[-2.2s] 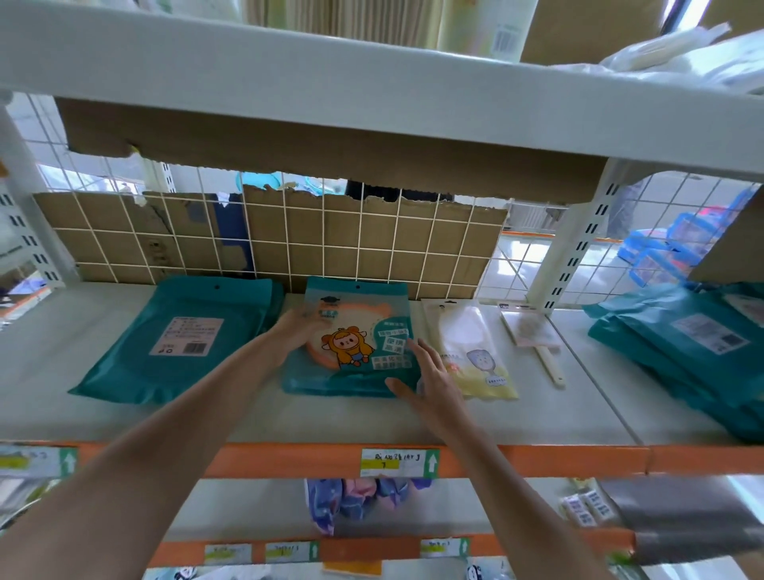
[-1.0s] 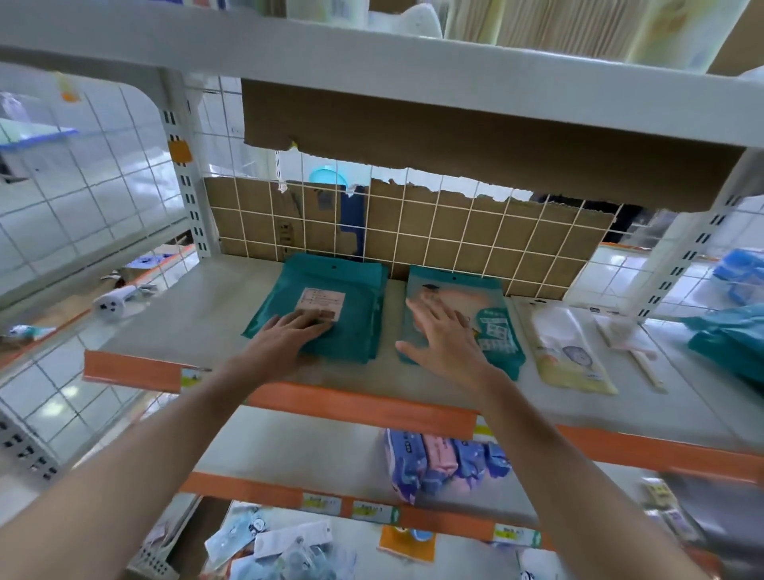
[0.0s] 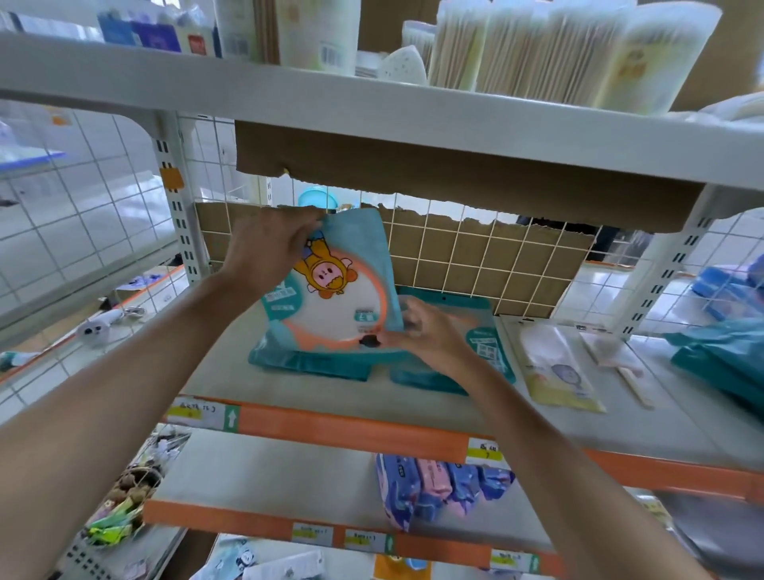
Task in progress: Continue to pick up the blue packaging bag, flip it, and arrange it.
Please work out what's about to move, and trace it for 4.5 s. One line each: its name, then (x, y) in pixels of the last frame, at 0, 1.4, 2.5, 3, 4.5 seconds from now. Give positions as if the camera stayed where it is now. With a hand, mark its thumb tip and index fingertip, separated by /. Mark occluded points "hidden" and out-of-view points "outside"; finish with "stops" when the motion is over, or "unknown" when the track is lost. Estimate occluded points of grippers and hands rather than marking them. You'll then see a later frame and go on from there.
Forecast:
teal bag with orange cap: (334, 285) (314, 319) (316, 329) stops
left hand: (315, 221)/(320, 214) (288, 274)/(285, 281) (364, 327)/(354, 292) (379, 350)/(371, 308) (324, 325)/(289, 308)
right hand: (375, 338)/(382, 304) (426, 333)/(431, 301) (410, 335)/(415, 315) (410, 335)/(417, 312) (353, 363)/(370, 331)

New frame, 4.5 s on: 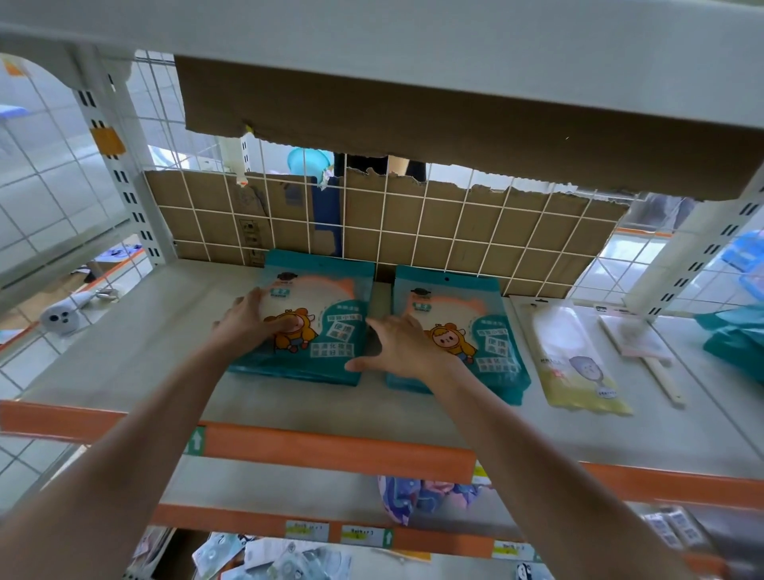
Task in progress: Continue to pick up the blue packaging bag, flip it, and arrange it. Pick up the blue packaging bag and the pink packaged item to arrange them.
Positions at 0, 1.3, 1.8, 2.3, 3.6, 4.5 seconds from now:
teal bag with orange cap: (304, 318) (317, 301) stops
left hand: (306, 320)/(267, 296) (530, 383)/(519, 320) outside/(746, 399) outside outside outside
right hand: (342, 365)/(361, 323) (585, 408)/(606, 354) outside outside outside outside

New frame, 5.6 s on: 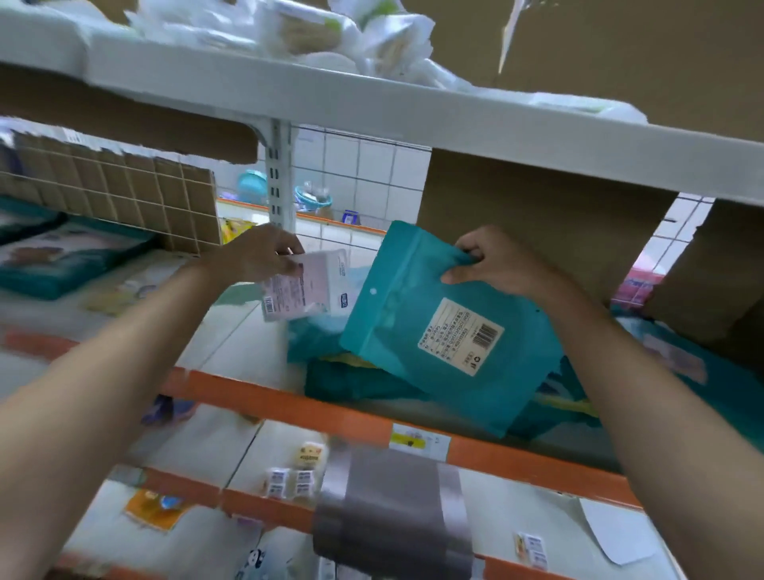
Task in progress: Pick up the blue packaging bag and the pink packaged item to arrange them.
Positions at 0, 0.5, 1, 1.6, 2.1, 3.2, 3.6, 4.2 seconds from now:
teal bag with yellow cap: (454, 329) (286, 313) (264, 261) (262, 256) (233, 269) outside outside outside
green-handled brush with pink card: (298, 285) (129, 297) (141, 266) (212, 275) (212, 281) hidden hidden hidden
left hand: (296, 272)/(301, 267) (144, 276)/(155, 264) (151, 257)/(160, 252) (230, 261)/(235, 259) (228, 268)/(234, 253) outside outside outside
right hand: (438, 280)/(443, 271) (293, 260)/(312, 261) (276, 220)/(288, 221) (277, 222)/(300, 221) (257, 230)/(277, 236) (38, 245)/(68, 249) outside outside

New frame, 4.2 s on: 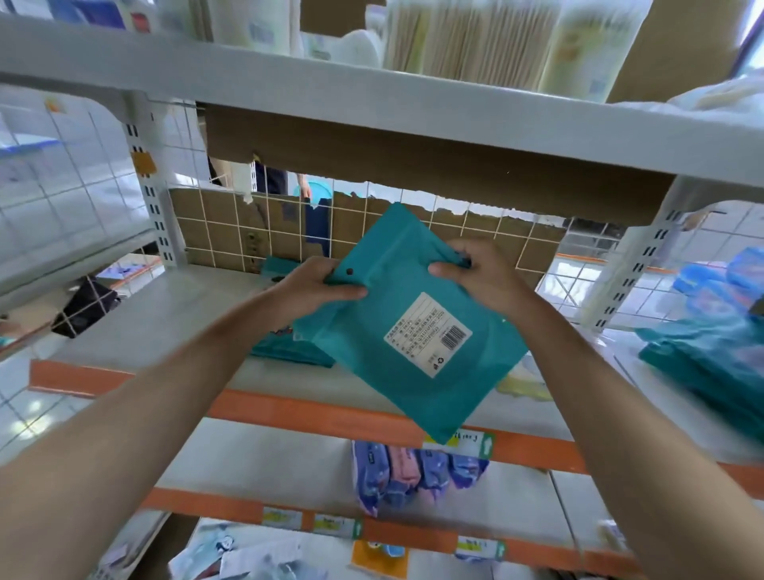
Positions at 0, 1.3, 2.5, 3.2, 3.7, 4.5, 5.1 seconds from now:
teal bag with yellow cap: (415, 323) (417, 285) (409, 328) (412, 331) stops
left hand: (365, 294)/(368, 290) (380, 220)/(384, 230) (378, 306)/(364, 286) (400, 305)/(384, 297) (405, 312)/(394, 300) (467, 344)/(467, 301) (565, 356)/(558, 322)
right hand: (426, 266)/(435, 268) (454, 282)/(453, 296) (441, 361)/(452, 334) (442, 370)/(459, 336) (442, 369)/(462, 336) (535, 376)/(557, 344) (622, 381)/(633, 347)

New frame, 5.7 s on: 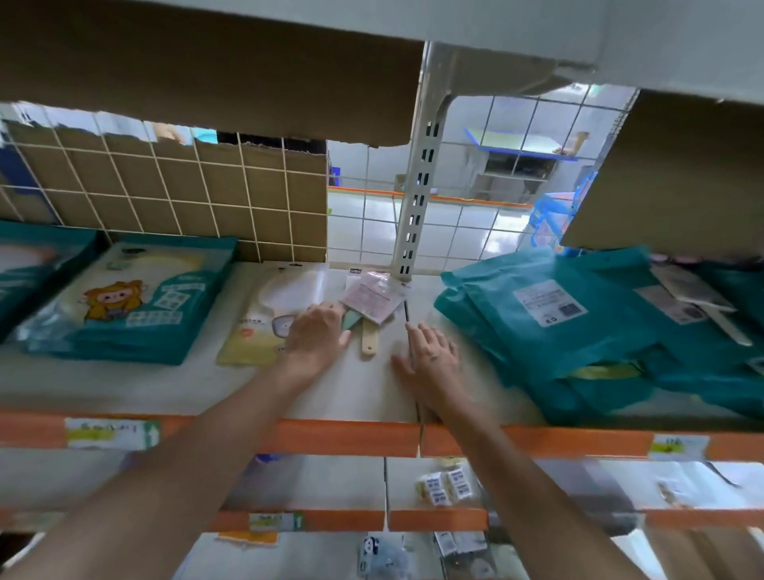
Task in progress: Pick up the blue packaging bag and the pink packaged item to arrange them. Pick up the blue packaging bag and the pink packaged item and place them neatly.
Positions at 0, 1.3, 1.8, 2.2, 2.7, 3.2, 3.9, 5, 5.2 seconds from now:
green-handled brush with pink card: (370, 300) (386, 300) (375, 302) (370, 301) stops
left hand: (354, 321)/(342, 307) (335, 324)/(325, 300) (335, 322)/(327, 299) (330, 324)/(324, 297) (359, 323)/(354, 293) (357, 326)/(353, 291) (356, 312)/(353, 276) (513, 340)/(509, 296) (563, 319)/(555, 278)
right hand: (393, 350)/(408, 315) (409, 306)/(402, 311) (390, 308)/(396, 296) (385, 305)/(393, 291) (387, 305)/(395, 295) (389, 304)/(393, 296) (415, 317)/(418, 282) (575, 346)/(589, 307) (626, 321)/(636, 282)

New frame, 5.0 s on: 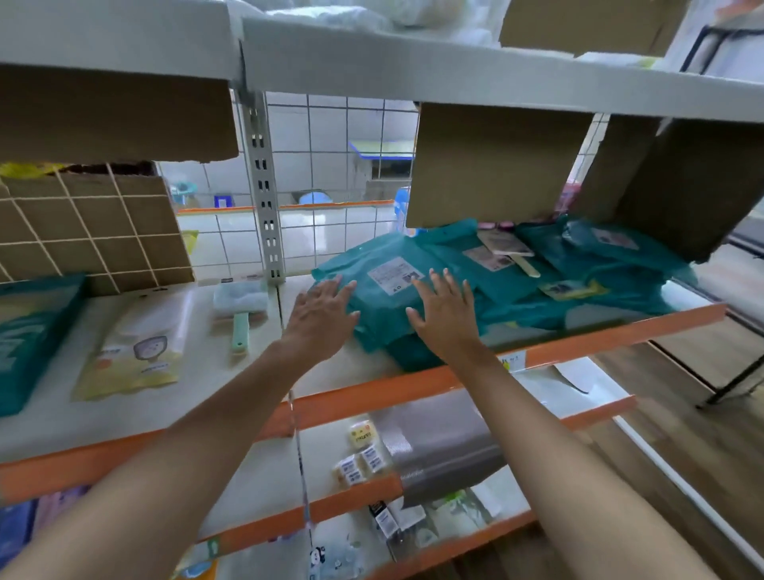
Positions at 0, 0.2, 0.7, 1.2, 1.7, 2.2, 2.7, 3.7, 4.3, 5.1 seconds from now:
teal bag with white barcode label: (392, 281) (392, 281) (392, 281) (394, 284) (403, 283) (402, 271) (411, 274) (124, 329) outside outside
cream-handled brush with pink card: (507, 246) (507, 246) (507, 246) (499, 243) (478, 247) (484, 251) (487, 245) (361, 281) (281, 297) (243, 304)
left hand: (359, 310)/(352, 274) (399, 284)/(389, 253) (457, 261)/(441, 238) (390, 270)/(342, 286) (403, 273)/(345, 269) (376, 257)/(345, 250) (382, 239)/(367, 228) (98, 267)/(87, 252) outside outside
right hand: (410, 303)/(417, 270) (446, 276)/(450, 244) (506, 263)/(508, 242) (490, 248)/(511, 242) (479, 266)/(496, 237) (489, 263)/(499, 241) (498, 240)/(494, 234) (378, 274)/(377, 271) (288, 288)/(284, 283) (250, 291)/(254, 292)

